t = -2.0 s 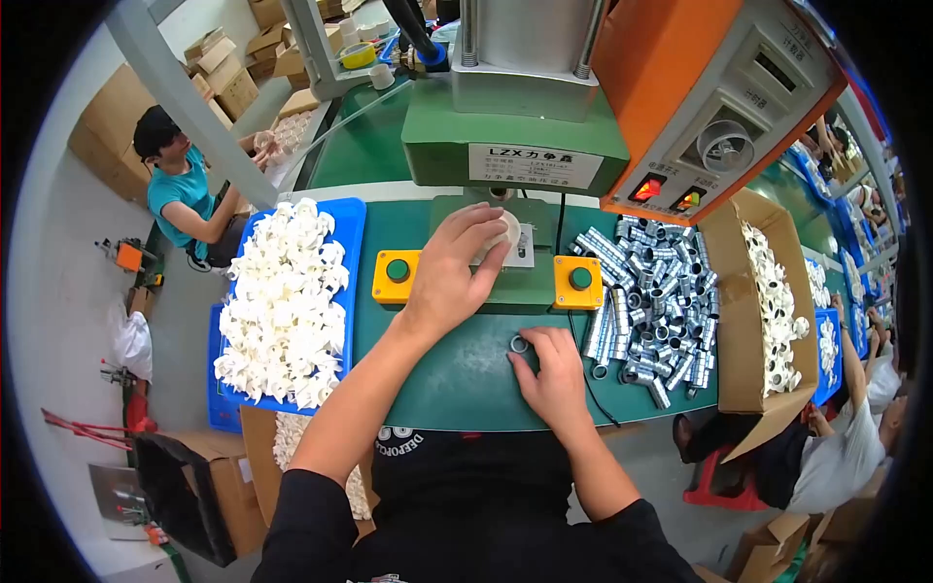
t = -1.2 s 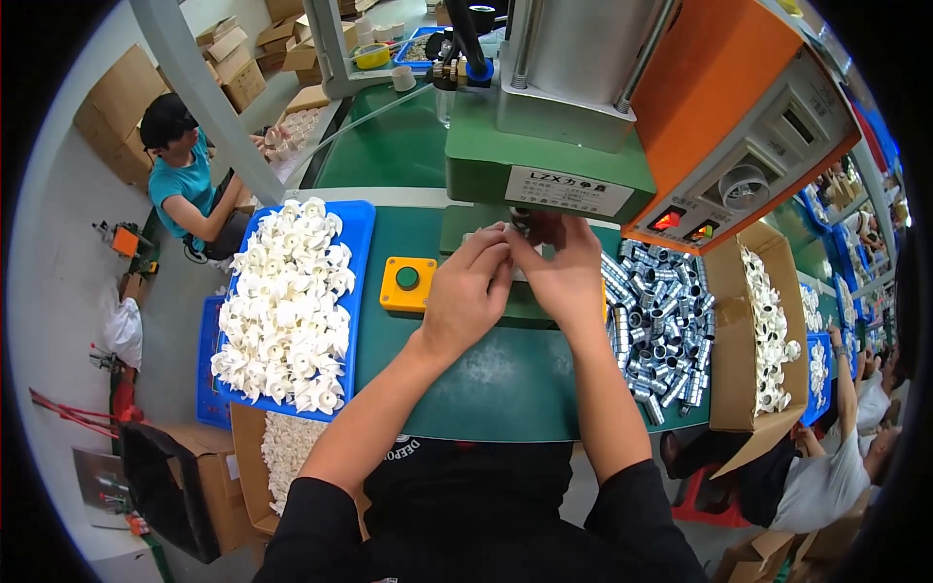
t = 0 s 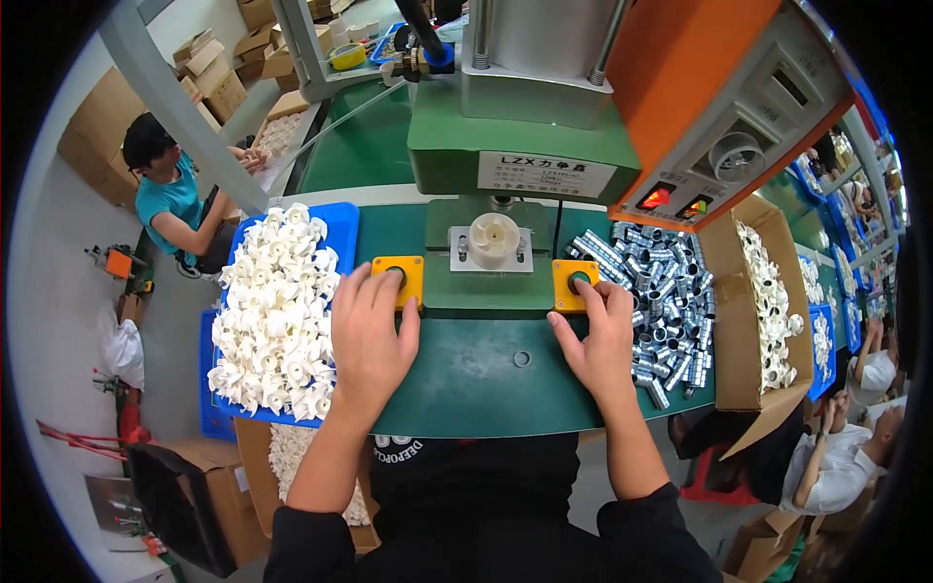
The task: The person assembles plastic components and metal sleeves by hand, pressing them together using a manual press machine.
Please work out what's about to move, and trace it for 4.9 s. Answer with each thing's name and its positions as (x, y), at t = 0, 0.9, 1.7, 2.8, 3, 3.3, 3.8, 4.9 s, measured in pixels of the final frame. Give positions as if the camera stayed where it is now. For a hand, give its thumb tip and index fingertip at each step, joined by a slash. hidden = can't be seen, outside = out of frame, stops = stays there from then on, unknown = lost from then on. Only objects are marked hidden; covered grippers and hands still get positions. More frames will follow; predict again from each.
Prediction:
white plastic impeller: (494, 233) (494, 233) (677, 279) hidden hidden hidden hidden hidden
white plastic impeller: hidden hidden (299, 266) (494, 232) (495, 232) (490, 232) (490, 232) (494, 220)
short metal sleeve stack: (522, 359) (522, 359) (522, 359) (527, 357) (534, 345) (505, 216) hidden hidden
left hand: (406, 303)/(398, 274) (306, 278)/(312, 259) (303, 261)/(300, 258) (500, 216)/(497, 190) (498, 216)/(495, 192) (453, 227)/(443, 211) (403, 306)/(403, 281) (326, 255)/(329, 249)
right hand: (556, 317)/(579, 286) (533, 284)/(557, 245) (660, 281)/(681, 263) (523, 367)/(529, 346) (526, 356)/(537, 329) (501, 232)/(515, 199) (567, 295)/(594, 267) (470, 230)/(502, 186)

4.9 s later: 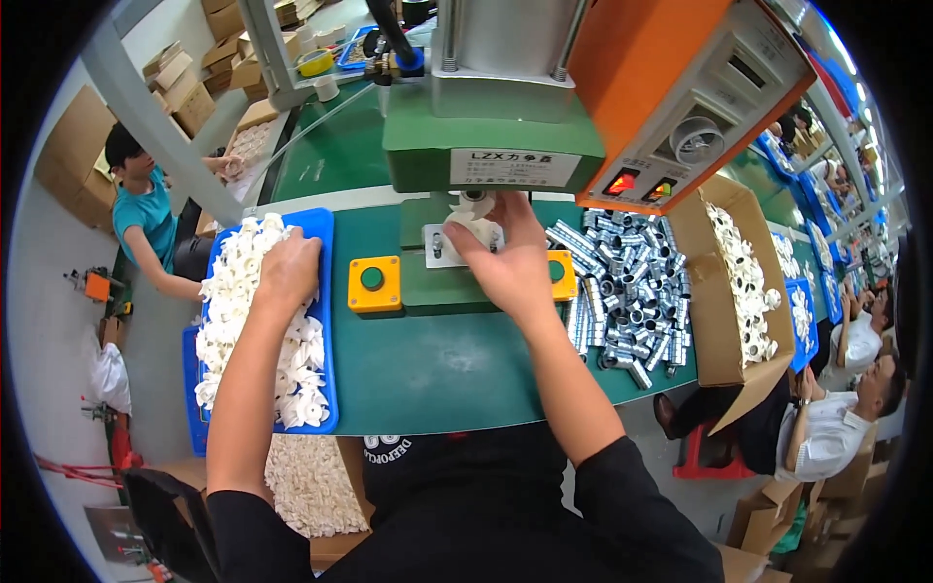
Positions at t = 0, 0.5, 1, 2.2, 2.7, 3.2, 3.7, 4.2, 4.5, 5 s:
white plastic impeller: (471, 216) (664, 245) hidden hidden hidden hidden hidden hidden hidden hidden
white plastic impeller: hidden (406, 222) (480, 227) (466, 230) stops
metal sleeve stack: hidden hidden hidden (490, 209) (484, 202) (481, 198) (506, 266) (493, 338) (467, 226) (478, 203)
left hand: (306, 261)/(309, 255) (412, 240)/(399, 206) (469, 250)/(465, 226) (463, 259)/(473, 230) (476, 245)/(475, 231) (440, 249)/(439, 235) (476, 304)/(468, 267) (499, 344)/(501, 311) (474, 239)/(458, 221) (493, 220)/(474, 208)
right hand: (448, 227)/(477, 183) (646, 239)/(671, 221) (616, 329)/(639, 324) (481, 229)/(492, 203) (472, 218)/(482, 199) (461, 209)/(477, 200) (497, 273)/(495, 256) (514, 322)/(476, 330) (528, 323)/(490, 324) (534, 332)/(510, 328)

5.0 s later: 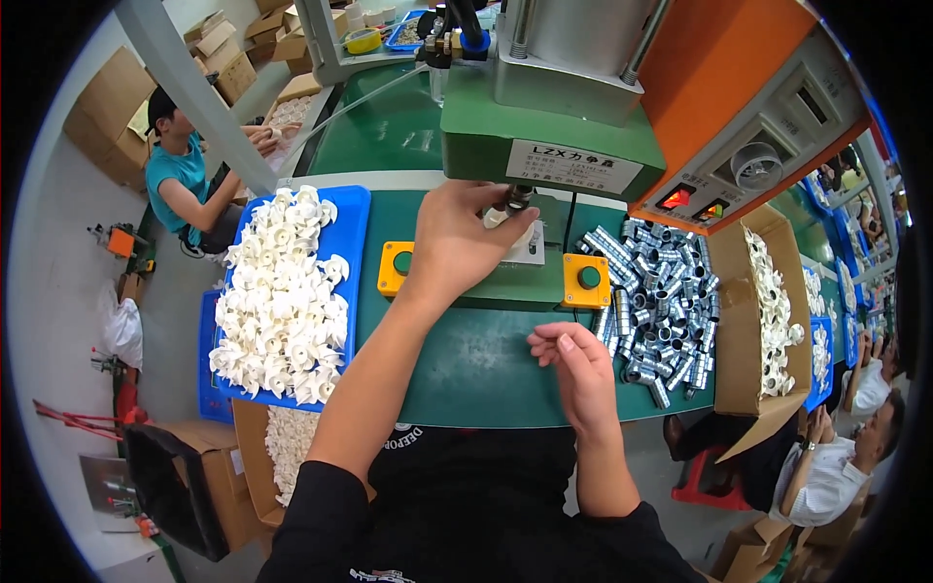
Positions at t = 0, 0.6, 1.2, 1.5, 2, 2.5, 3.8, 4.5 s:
white plastic impeller: (499, 217) (499, 217) (499, 217) (499, 217) (520, 203) (660, 247) hidden hidden
white plastic impeller: hidden hidden hidden hidden (411, 232) (519, 219) (504, 221) (504, 221)
metal sleeve stack: (519, 198) (485, 347) (485, 347) (485, 347) (485, 347) (485, 347) (524, 195) (531, 348)
left hand: (532, 218)/(513, 203) (470, 337)/(461, 306) (377, 267)/(388, 244) (335, 280)/(333, 264) (416, 252)/(409, 222) (508, 243)/(510, 208) (326, 302)/(320, 278) (412, 314)/(416, 279)
right hand: (560, 337)/(535, 329) (583, 299)/(602, 272) (587, 297)/(603, 278) (555, 270)/(578, 258) (501, 223)/(524, 190) (632, 254)/(658, 234) (505, 205)/(524, 195) (527, 360)/(542, 343)

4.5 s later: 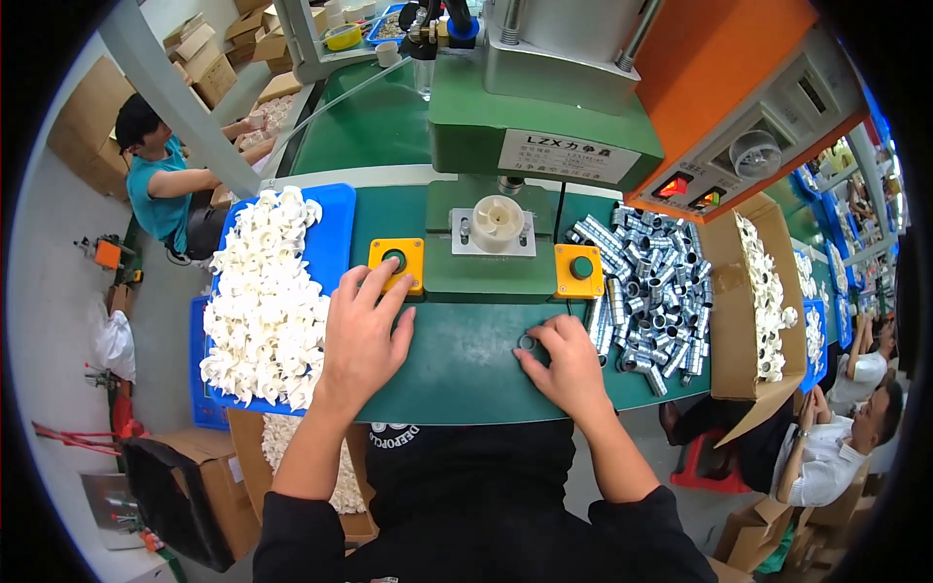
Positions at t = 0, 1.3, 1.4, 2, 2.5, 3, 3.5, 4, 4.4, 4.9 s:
white plastic impeller: (497, 217) (497, 217) (497, 217) (522, 207) hidden hidden hidden hidden hidden hidden
white plastic impeller: hidden hidden hidden (288, 226) (515, 222) (499, 219) stops
metal sleeve stack: (526, 343) (530, 345) (530, 345) (530, 345) (530, 345) (531, 344) (527, 220) hidden hidden hidden
left hand: (405, 313)/(407, 277) (274, 243)/(278, 227) (274, 243)/(278, 227) (286, 232)/(288, 212) (504, 227)/(515, 205) (459, 268)/(463, 243) (401, 288)/(405, 266) (405, 294)/(410, 264) (396, 301)/(412, 263) (332, 245)/(347, 226)
right hand: (522, 354)/(537, 336) (571, 293)/(588, 269) (570, 292)/(588, 268) (497, 213)/(522, 185) (771, 284)/(791, 276) (528, 364)/(535, 331) (520, 240)/(528, 204) (576, 258)/(591, 227) (575, 292)/(595, 272) (540, 268)/(563, 240)

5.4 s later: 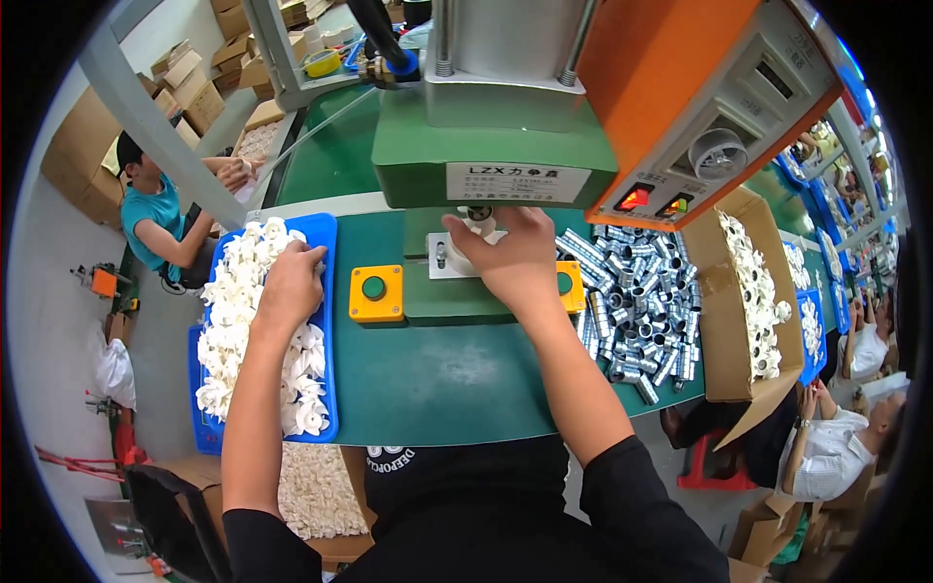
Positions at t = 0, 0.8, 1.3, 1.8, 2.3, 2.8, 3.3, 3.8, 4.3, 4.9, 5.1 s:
white plastic impeller: hidden (404, 227) (480, 241) (470, 240) stops
metal sleeve stack: hidden hidden hidden (599, 313) (602, 315) (532, 375) (513, 367) (517, 370) (495, 385) stops
short metal sleeve stack: hidden hidden hidden hidden hidden (507, 375) (477, 377) (473, 378) (475, 379) stops
left hand: (310, 269)/(323, 249) (402, 236)/(396, 205) (471, 250)/(476, 224) (465, 273)/(475, 240) (509, 337)/(526, 305) (498, 390)/(506, 364) (469, 391)/(466, 370) (464, 392)/(460, 368) (494, 399)/(493, 368) (487, 396)/(484, 367) (488, 399)/(485, 372)
right hand: (453, 223)/(472, 206) (622, 334)/(603, 304) (586, 331)/(593, 306) (598, 321)/(612, 307) (594, 332)/(610, 313) (521, 387)/(526, 364) (513, 380)/(517, 357) (515, 391)/(527, 359) (497, 399)/(507, 368) (502, 396)/(497, 362) (505, 398)/(491, 368)

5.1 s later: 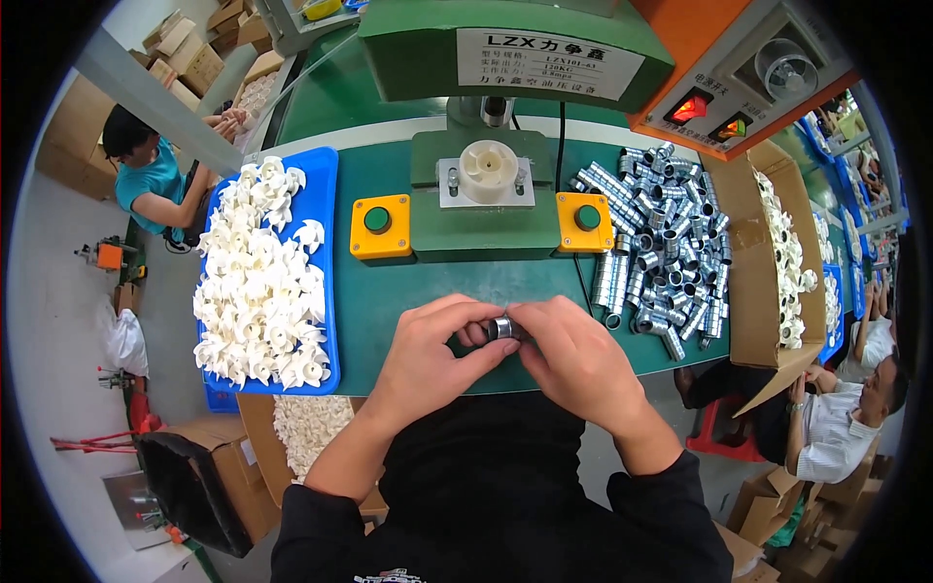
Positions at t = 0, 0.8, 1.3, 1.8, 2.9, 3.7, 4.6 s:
metal sleeve stack: (509, 328) (487, 316) (487, 311) (514, 155) (535, 300) stops
short metal sleeve stack: (494, 329) (470, 322) (474, 312) (492, 321) stops
left hand: (506, 345)/(503, 314) (481, 335)/(470, 305) (478, 317)/(469, 298) (431, 276)/(415, 254) (395, 252)/(397, 215) (292, 209)/(283, 185) (504, 185)/(505, 157)
right hand: (526, 345)/(511, 309) (475, 342)/(493, 324) (469, 337)/(496, 298) (509, 173)/(533, 138) (573, 247)/(594, 216) (532, 215)/(559, 171) (801, 258)/(816, 263)

